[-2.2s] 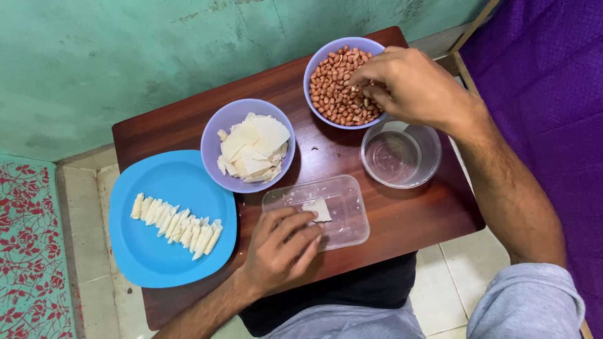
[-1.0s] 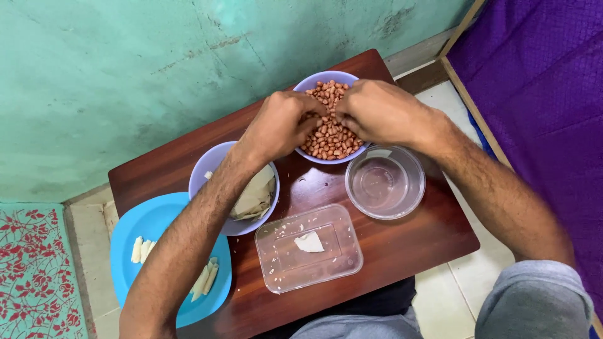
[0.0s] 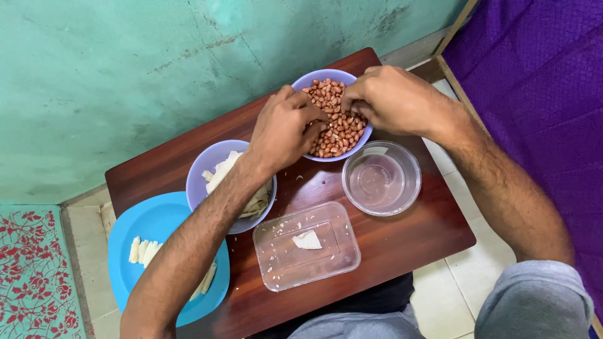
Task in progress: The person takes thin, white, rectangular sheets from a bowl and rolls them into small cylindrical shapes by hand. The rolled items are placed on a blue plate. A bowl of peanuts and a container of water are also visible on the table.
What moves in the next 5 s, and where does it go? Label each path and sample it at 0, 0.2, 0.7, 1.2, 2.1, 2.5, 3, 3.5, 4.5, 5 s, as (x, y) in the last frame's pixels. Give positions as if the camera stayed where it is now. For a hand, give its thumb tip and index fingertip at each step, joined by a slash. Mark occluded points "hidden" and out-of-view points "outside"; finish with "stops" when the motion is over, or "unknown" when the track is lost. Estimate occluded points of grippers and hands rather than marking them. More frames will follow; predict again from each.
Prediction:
thin white sheet: (307, 240) (307, 240) (307, 240) (307, 240) (307, 240) (307, 240) (307, 240) (307, 240) (298, 243) (293, 246)
peanut: hidden hidden hidden hidden hidden (314, 110) (321, 116) (321, 124) (299, 250) hidden
left hand: (320, 126)/(322, 121) (318, 121)/(320, 118) (319, 113)/(316, 113) (314, 117)/(312, 116) (308, 134)/(307, 127) (318, 119)/(314, 116) (318, 116)/(319, 118) (316, 129)/(314, 125) (292, 257)/(293, 250) (291, 259)/(290, 258)
right hand: (361, 111)/(357, 111) (354, 128)/(353, 128) (345, 117)/(342, 109) (324, 116)/(323, 109) (331, 136)/(332, 130) (325, 116)/(319, 111) (333, 120)/(327, 116) (327, 128)/(323, 120) (308, 251)/(303, 248) (303, 257)/(292, 253)

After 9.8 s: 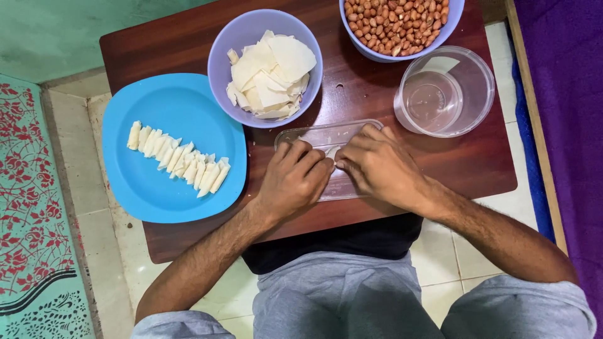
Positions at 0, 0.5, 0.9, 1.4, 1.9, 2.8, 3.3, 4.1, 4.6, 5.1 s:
thin white sheet: (333, 155) (331, 153) (329, 153) (331, 150) (329, 149) (331, 148) (330, 150) (330, 151) (320, 155) (307, 155)
left hand: (331, 164)/(326, 167) (329, 161)/(328, 160) (327, 160)/(321, 162) (324, 156)/(320, 157) (322, 154)/(322, 155) (323, 150)/(319, 154) (324, 149)/(321, 153) (328, 149)/(325, 148) (315, 159)/(320, 162) (312, 164)/(305, 143)
right hand: (342, 162)/(347, 164) (336, 160)/(341, 160) (336, 153)/(340, 154) (339, 154)/(339, 154) (339, 154)/(339, 156) (336, 148)/(338, 150) (336, 147)/(336, 149) (336, 146)/(338, 147) (332, 163)/(319, 157) (323, 157)/(317, 151)

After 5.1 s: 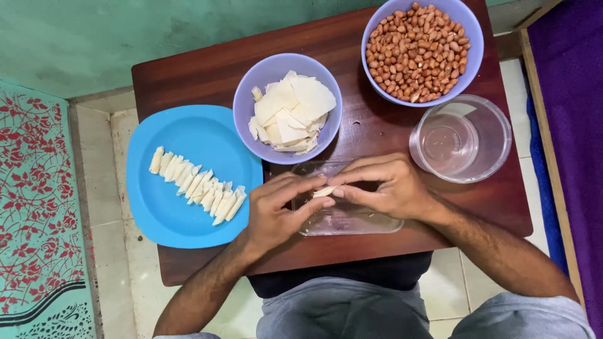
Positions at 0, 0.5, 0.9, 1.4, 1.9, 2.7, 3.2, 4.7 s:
thin white sheet: (324, 192) (322, 186) (317, 185) (319, 180) (338, 194) (329, 191) (330, 193) (327, 189)
left hand: (328, 200)/(323, 181) (330, 202)/(324, 178) (326, 190)/(322, 179) (325, 188)/(317, 166) (335, 202)/(325, 170) (329, 195)/(315, 167) (331, 196)/(317, 171) (328, 194)/(316, 164)
right hand: (339, 194)/(333, 189) (339, 189)/(335, 182) (330, 194)/(328, 186) (336, 189)/(336, 183) (408, 192)/(440, 129) (364, 206)/(358, 206) (354, 201)/(347, 200) (335, 222)/(334, 183)

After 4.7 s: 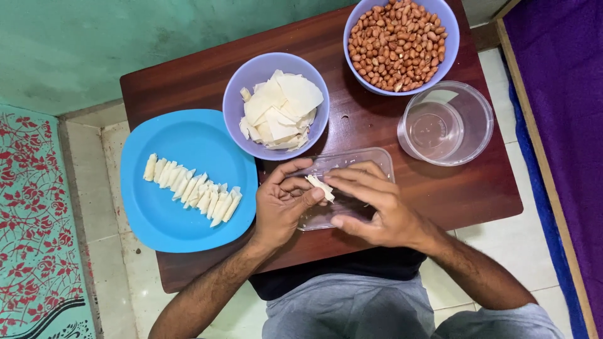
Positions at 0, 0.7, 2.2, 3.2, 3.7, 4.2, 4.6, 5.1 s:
thin white sheet: (320, 187) (318, 188) (320, 200) (321, 203) (321, 204) (321, 204) (321, 202) (319, 195)
left hand: (321, 193)/(308, 164) (326, 195)/(308, 170) (327, 209)/(321, 197) (329, 207)/(326, 200) (330, 208)/(327, 203) (330, 208)/(327, 203) (329, 207)/(326, 202) (325, 200)/(322, 194)
right hand: (330, 219)/(326, 181) (324, 199)/(323, 187) (331, 196)/(333, 202) (336, 204)/(337, 204) (338, 204)/(339, 206) (341, 206)/(339, 206) (340, 204)/(338, 205) (337, 194)/(334, 187)

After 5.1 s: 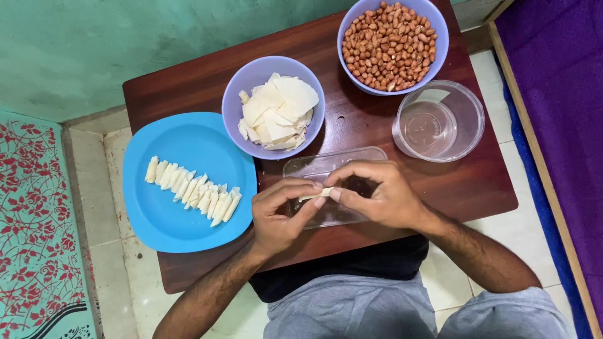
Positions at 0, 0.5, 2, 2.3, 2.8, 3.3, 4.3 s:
right hand: (334, 193)/(331, 186) (330, 188)/(326, 189) (324, 191)/(326, 197) (330, 189)/(327, 191) (330, 185)/(329, 190) stops

